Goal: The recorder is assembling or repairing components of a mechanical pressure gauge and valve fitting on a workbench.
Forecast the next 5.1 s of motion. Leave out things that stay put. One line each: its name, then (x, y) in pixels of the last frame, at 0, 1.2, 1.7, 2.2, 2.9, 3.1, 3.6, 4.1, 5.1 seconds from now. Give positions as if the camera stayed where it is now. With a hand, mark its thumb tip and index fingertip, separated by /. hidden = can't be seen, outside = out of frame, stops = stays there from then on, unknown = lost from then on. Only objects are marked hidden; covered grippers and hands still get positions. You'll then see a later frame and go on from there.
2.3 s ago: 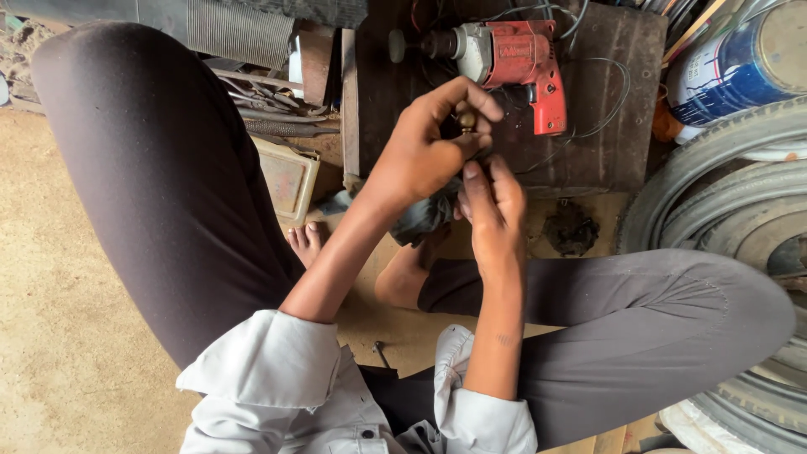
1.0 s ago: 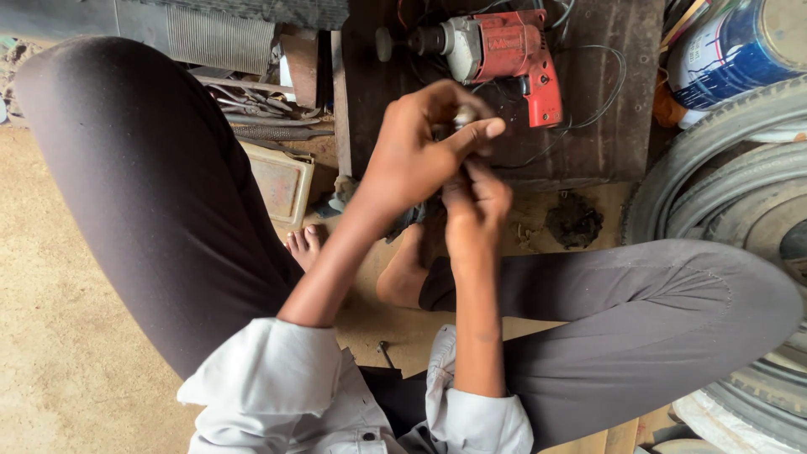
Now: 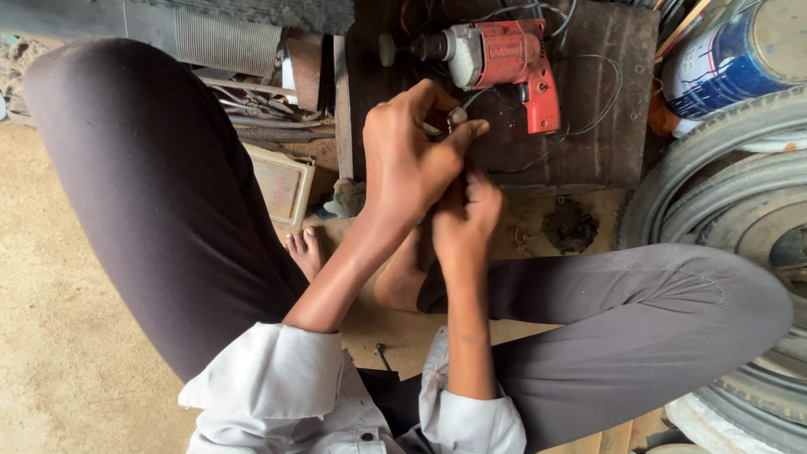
brass valve stem fitting: (455, 124) (462, 125) (443, 102) (436, 103) (420, 112) (425, 126) (428, 143) (424, 149) (432, 137)
bent metal rod: hidden hidden (441, 146) (438, 160) (522, 168) (515, 177) (512, 185) (503, 201) (492, 215)
dark green rag: (353, 202) (301, 225) stops
left hand: (480, 129)/(453, 122) (488, 122)/(473, 116) (454, 77)/(436, 84) (448, 72)/(433, 85) (418, 74)/(426, 111) (432, 72)/(426, 130) (449, 79)/(428, 136) (445, 77)/(422, 132) (459, 89)/(435, 142)
right hand: (446, 172)/(440, 163) (464, 158)/(455, 158) (427, 165)/(442, 178) (436, 180)/(442, 185) (502, 170)/(505, 167) (483, 165)/(485, 159) (471, 167)/(476, 159) (458, 169)/(463, 163) (455, 164)/(461, 151)

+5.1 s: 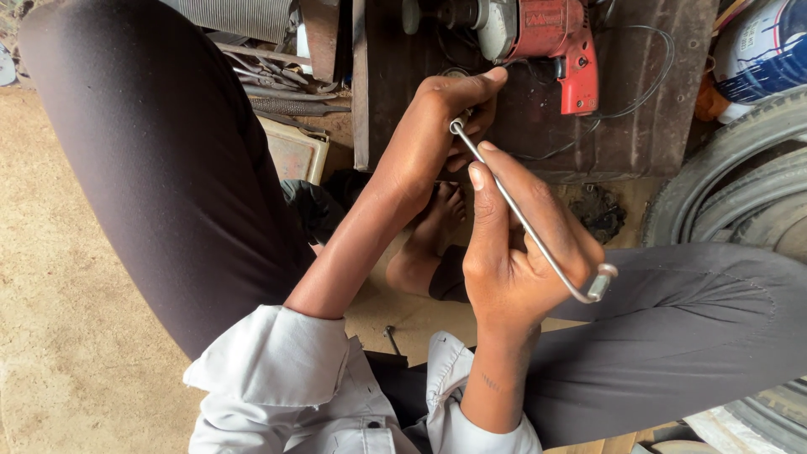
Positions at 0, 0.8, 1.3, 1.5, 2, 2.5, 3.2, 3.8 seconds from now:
bent metal rod: (523, 221) (629, 216) (664, 197) (691, 213) (674, 199) (652, 207) (558, 169) (524, 100)
left hand: (493, 69)/(460, 130) (491, 61)/(456, 129) (493, 59)/(491, 34) (495, 82)/(496, 38) (440, 71)/(457, 61) (452, 93)/(469, 60) (484, 58)/(461, 81) (503, 66)/(475, 112)
right hand: (485, 159)/(494, 145) (606, 176)/(602, 169) (643, 165)/(615, 169) (665, 179)/(635, 183) (646, 170)/(621, 172) (626, 178)/(608, 178) (537, 155)/(515, 172) (543, 146)/(543, 112)

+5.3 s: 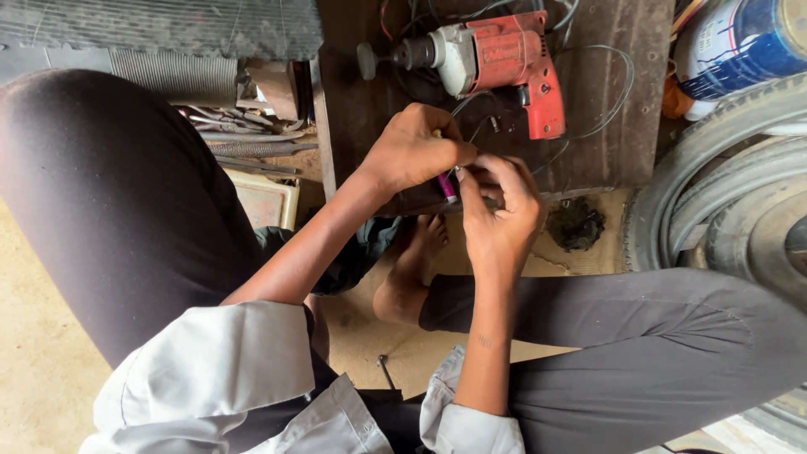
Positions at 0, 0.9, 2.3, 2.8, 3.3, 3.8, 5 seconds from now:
brass valve stem fitting: (444, 144) (467, 142) (467, 136) (466, 133) (470, 138) (469, 137) (472, 148)
small metal ring nut: (459, 169) (481, 154) stops
left hand: (466, 153)/(455, 152) (478, 128)/(471, 146) (484, 124)/(473, 141) (481, 120)/(468, 139) (481, 122)/(470, 139) (484, 119)/(471, 139) (482, 130)/(468, 142)
right hand: (464, 170)/(474, 154) (478, 164)/(490, 148) (486, 157)/(489, 151) (496, 155)/(486, 154) (480, 160)/(505, 135) (485, 159)/(539, 128) (471, 156)/(523, 123)

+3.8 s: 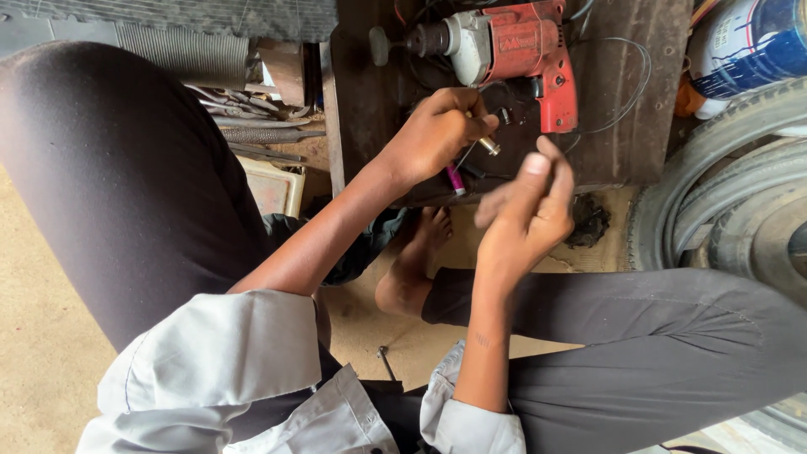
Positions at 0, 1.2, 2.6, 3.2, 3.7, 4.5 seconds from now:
brass valve stem fitting: (480, 136) (482, 147) (493, 161) (475, 120) (458, 83) (464, 94)
magenta thread spool: (455, 178) (455, 178) (455, 178) (455, 176) (455, 176) (487, 114)
left hand: (496, 119)/(482, 138) (493, 129)/(478, 140) (508, 126)/(486, 156) (484, 194)/(479, 186) (453, 92)/(450, 81) (470, 124)/(469, 104)
right hand: (498, 159)/(554, 130) (483, 156)/(538, 124) (507, 153)/(497, 168) (513, 164)/(493, 178) (462, 188)/(471, 188) (505, 169)/(484, 176)

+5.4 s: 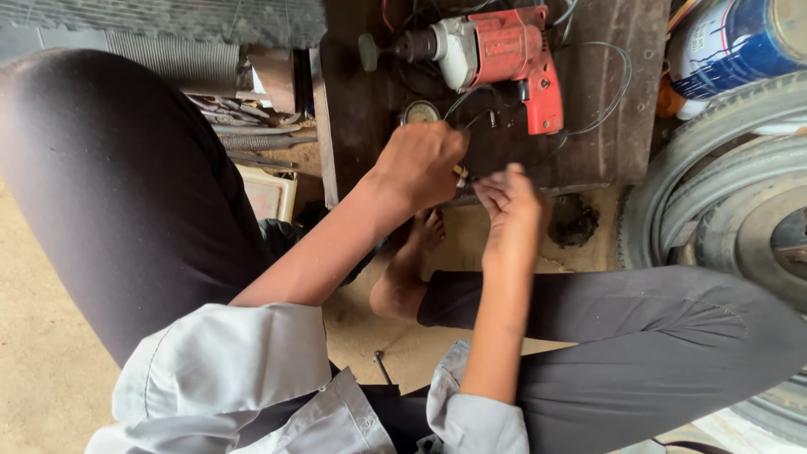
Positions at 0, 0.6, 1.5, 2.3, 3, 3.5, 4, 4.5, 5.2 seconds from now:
brass valve stem fitting: (459, 172) hidden hidden (472, 125) (477, 126) (464, 114) (466, 110) (455, 99) (446, 96)
round pressure gauge: (420, 117) (420, 117) (449, 140) (565, 164) (544, 156) (509, 169) (494, 164) (495, 168) (480, 161)
magenta thread spool: (459, 184) (435, 180) stops
left hand: (445, 174)/(447, 158) (433, 129)/(397, 106) (420, 145)/(427, 117) (481, 145)/(484, 135) (477, 131)/(479, 131) (485, 74)/(479, 49) (485, 83)/(471, 41) (471, 73)/(464, 49) (461, 48)/(452, 40)
right hand: (517, 170)/(503, 176) (502, 178)/(513, 170) (483, 153)/(497, 137) (572, 171)/(598, 136) (527, 178)/(555, 137) (526, 174)/(506, 163) (497, 174)/(487, 167) (461, 183)/(511, 137) (504, 161)/(467, 159)

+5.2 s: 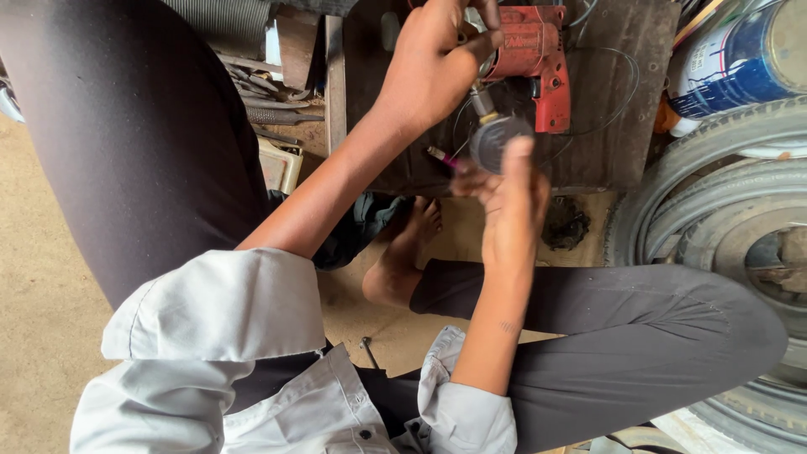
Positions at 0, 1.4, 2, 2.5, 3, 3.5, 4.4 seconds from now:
brass valve stem fitting: (473, 78) (468, 70) (476, 59) hidden hidden hidden (517, 143)
round pressure gauge: (501, 145) (496, 137) (485, 151) (450, 171) (457, 164) (453, 170) (575, 165)
left hand: (493, 31)/(486, 22) (475, 34)/(478, 14) (520, 30)/(497, 7) outside/(449, 67) (506, 12)/(450, 80) (516, 9)/(453, 77) (528, 142)/(509, 151)
right hand: (524, 146)/(484, 145) (480, 153)/(514, 115) (493, 156)/(488, 139) (420, 175)/(453, 140) (419, 168)/(457, 137) (434, 173)/(431, 160) (573, 167)/(557, 141)

